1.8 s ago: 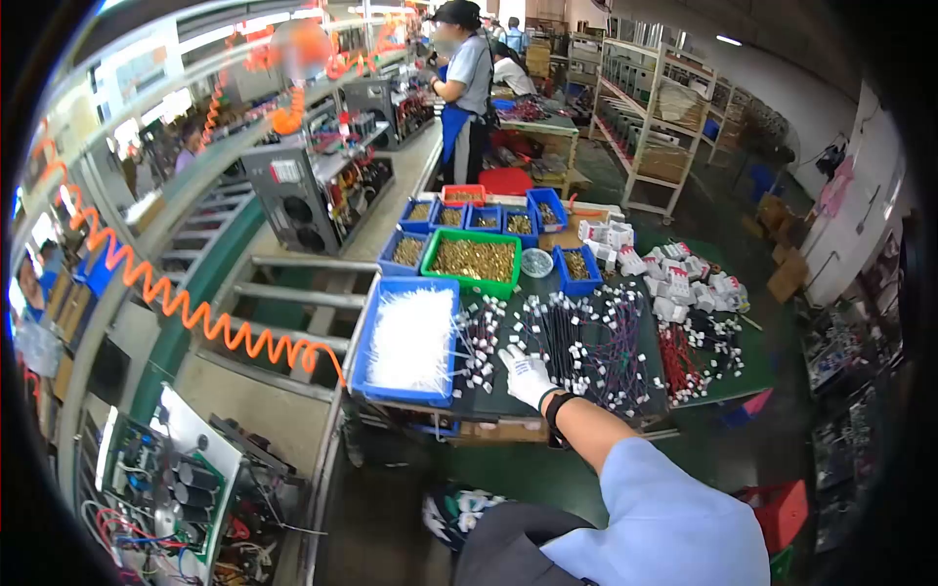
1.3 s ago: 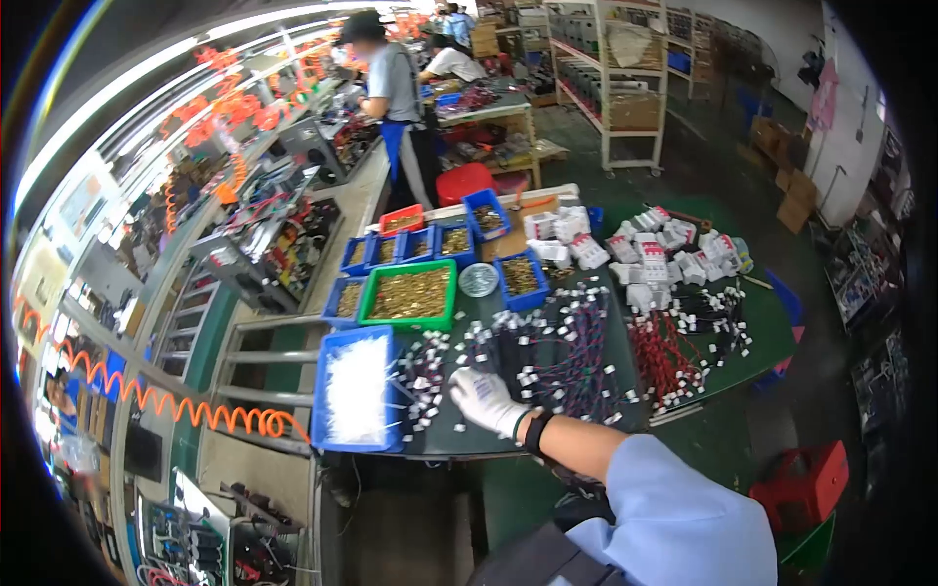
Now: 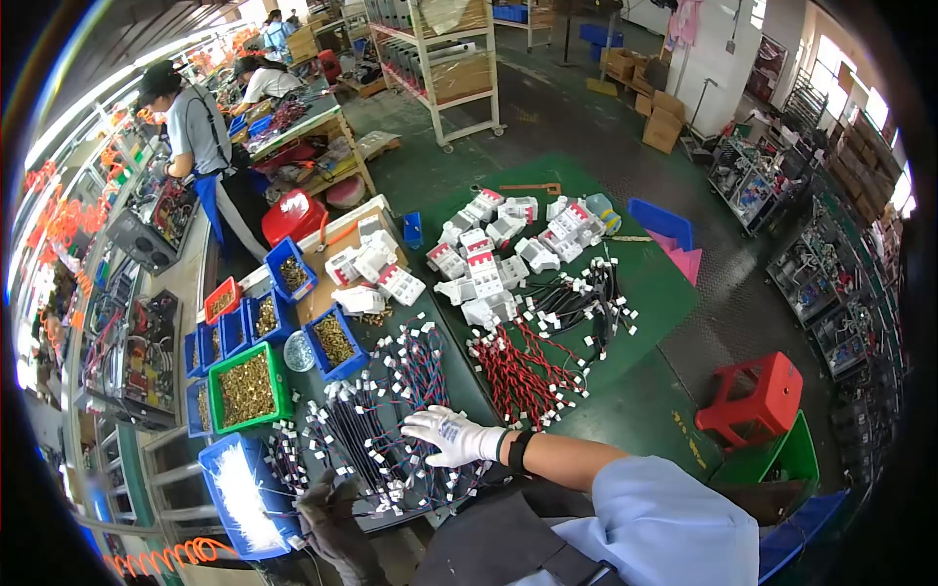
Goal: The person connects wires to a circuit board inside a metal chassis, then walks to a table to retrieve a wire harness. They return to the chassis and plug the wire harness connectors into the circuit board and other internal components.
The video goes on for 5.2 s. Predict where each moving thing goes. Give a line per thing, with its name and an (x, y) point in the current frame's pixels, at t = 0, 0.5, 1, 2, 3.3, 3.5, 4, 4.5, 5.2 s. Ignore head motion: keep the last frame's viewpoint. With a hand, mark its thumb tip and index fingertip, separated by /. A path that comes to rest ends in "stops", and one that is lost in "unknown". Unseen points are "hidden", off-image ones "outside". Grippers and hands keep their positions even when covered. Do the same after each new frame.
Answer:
red and black twisted wire: hidden (509, 340) (558, 310) outside hidden hidden hidden hidden hidden
left hand: (299, 503)/(325, 489) (306, 507)/(329, 491) (281, 520)/(295, 505) outside unknown
right hand: (428, 458)/(407, 430) (500, 339)/(509, 335) (555, 306)/(559, 303) outside unknown

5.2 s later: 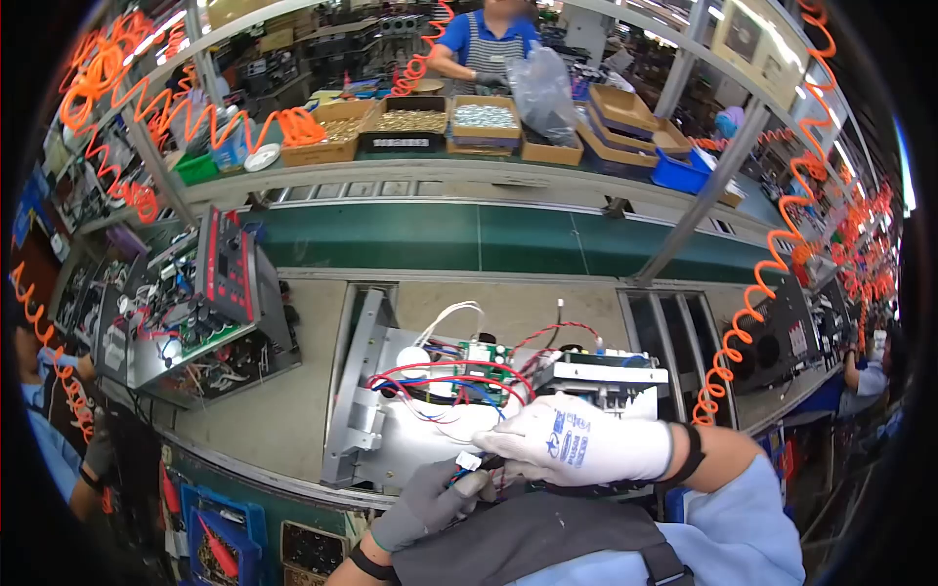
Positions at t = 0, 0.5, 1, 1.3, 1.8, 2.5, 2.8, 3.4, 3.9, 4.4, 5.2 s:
red and blue wire harness with white connectors: (467, 464) (534, 422) (576, 375) (597, 364) (603, 370) (609, 370) (608, 373) (626, 410) (629, 430) (601, 422) (609, 369)
black cable with white connectors: hidden (566, 440) (573, 424) (614, 419) (615, 402) (619, 399) (616, 399) (636, 412) (640, 432) (614, 416) (620, 389)
left hand: (482, 474)/(488, 483) (555, 428)/(556, 423) (581, 389)/(581, 378) (592, 374)/(603, 353) (596, 375)/(611, 353) (600, 376)/(617, 353) (601, 380)/(613, 353) (638, 410)/(626, 387) (642, 426)/(641, 407) (600, 434)/(600, 410) (602, 379)/(615, 355)
right hand: (520, 469)/(490, 440) (581, 468)/(580, 445) (627, 415)/(612, 423) (606, 404)/(597, 409) (609, 402)/(601, 406) (609, 395)/(601, 402) (608, 385)/(603, 389) (633, 420)/(651, 381) (649, 423)/(671, 393) (618, 419)/(614, 403) (624, 409)/(617, 406)

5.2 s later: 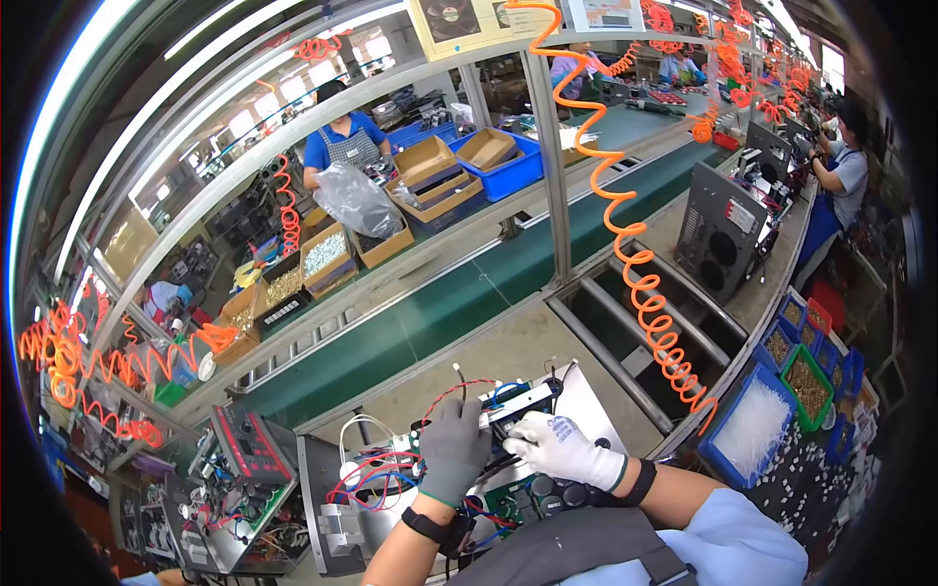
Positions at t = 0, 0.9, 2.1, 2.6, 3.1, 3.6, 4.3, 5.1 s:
red and blue wire harness with white connectors: (481, 418) (457, 411) (474, 413) (468, 411) (483, 416) (474, 413) (478, 403) (454, 392)
left hand: (481, 428)/(477, 404) (470, 413)/(466, 391) (479, 422)/(475, 392) (469, 416)/(466, 392) (485, 426)/(486, 398) (478, 421)/(478, 395) (484, 401)/(478, 394) (461, 391)/(454, 379)

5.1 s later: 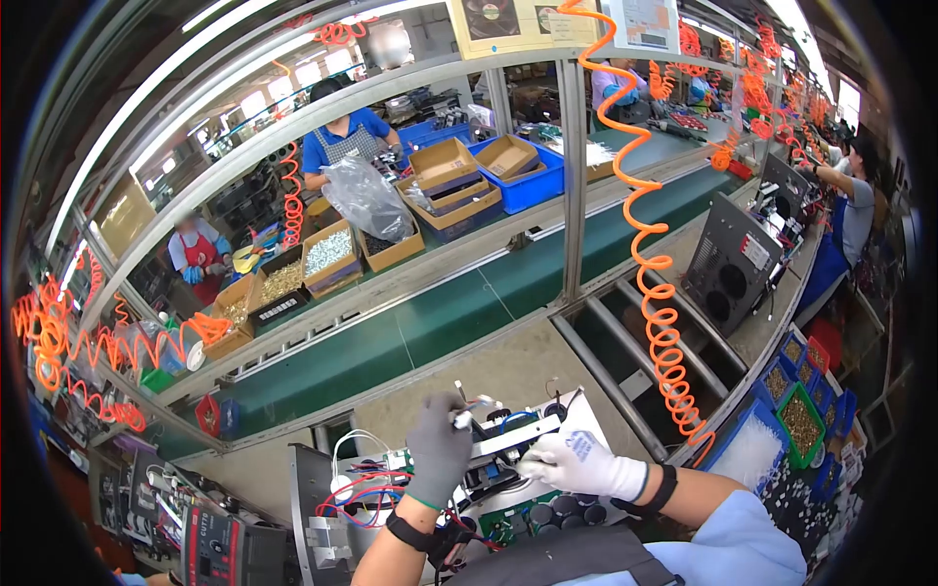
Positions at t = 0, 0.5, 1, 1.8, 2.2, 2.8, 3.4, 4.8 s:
red and blue wire harness with white connectors: (462, 419) (448, 400) (466, 411) (467, 423) (465, 428) (404, 528) (337, 469) hidden
black cable with white connectors: (506, 466) (486, 429) (499, 426) (497, 442) (478, 458) (448, 480) stops
left hand: (469, 418)/(463, 406) (460, 404)/(445, 400) (475, 418)/(465, 406) (464, 433)/(466, 417) (466, 442)/(461, 429) outside/(293, 579) (338, 526)/(328, 477) (297, 566)/(293, 558)
right hand: (524, 473)/(532, 469) (481, 418)/(473, 410) (492, 413)/(491, 410) (500, 470)/(497, 430) (480, 429)/(464, 406) (549, 425)/(554, 432) (448, 385)/(413, 398) (509, 515)/(506, 513)

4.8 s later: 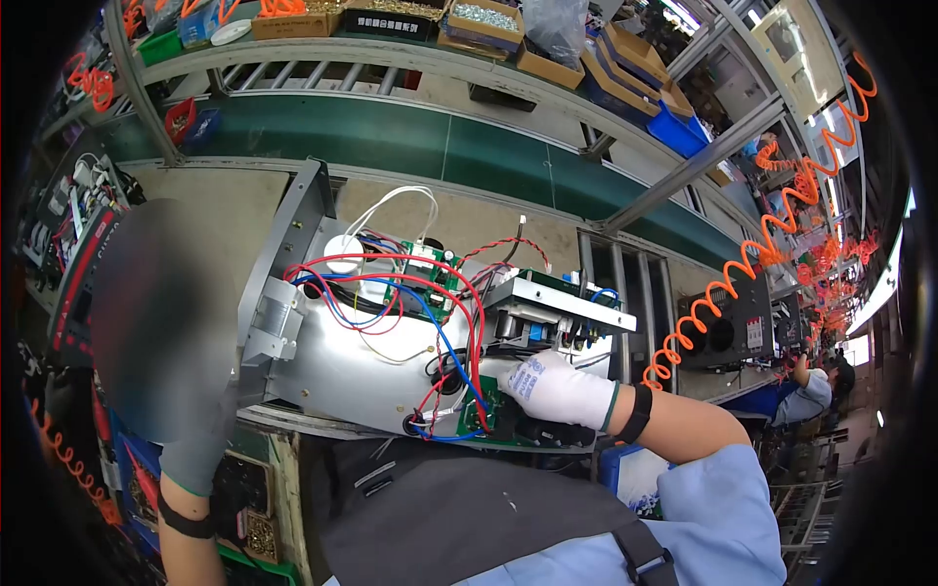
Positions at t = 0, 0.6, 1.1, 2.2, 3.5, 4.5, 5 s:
red and blue wire harness with white connectors: hidden (222, 387) (565, 233) (443, 261) (465, 256) (513, 274) (552, 232)
left hand: (235, 358)/(228, 339) (200, 397)/(197, 355) (550, 265)/(540, 242) (343, 229)/(343, 219) (315, 265)/(312, 258) (470, 284)/(469, 288) (548, 248)/(535, 249)
right hand: (522, 390)/(515, 387) (536, 393)/(520, 379) (584, 207)/(566, 187) (493, 267)/(502, 277) (498, 263)/(513, 286) (551, 262)/(535, 166) (573, 238)/(568, 227)

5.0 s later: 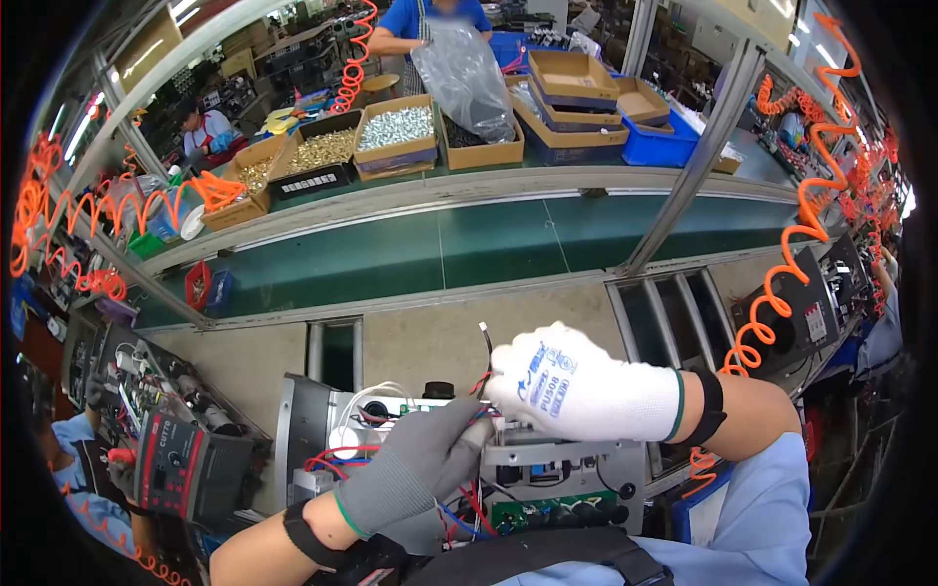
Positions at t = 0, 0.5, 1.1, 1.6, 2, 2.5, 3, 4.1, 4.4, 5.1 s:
red and blue wire harness with white connectors: (488, 412) (511, 381) (503, 409) (497, 398) (489, 420) (474, 420) (444, 421) hidden hidden hidden
left hand: (481, 436)/(477, 429) (475, 431)/(509, 403) (476, 436)/(501, 408) (482, 426)/(504, 399) (485, 429)/(499, 403) (471, 455)/(469, 438) (433, 427)/(429, 429) (288, 531)/(266, 501) (287, 529)/(265, 501) (292, 554)/(250, 523)
right hand: (512, 412)/(508, 396) (517, 394)/(512, 397) (508, 411)/(508, 407) (515, 408)/(518, 408) (515, 415)/(514, 410) (479, 400)/(469, 407) (464, 432)/(469, 431) (480, 453)/(485, 448) (479, 454)/(483, 444) (395, 497)/(392, 481)

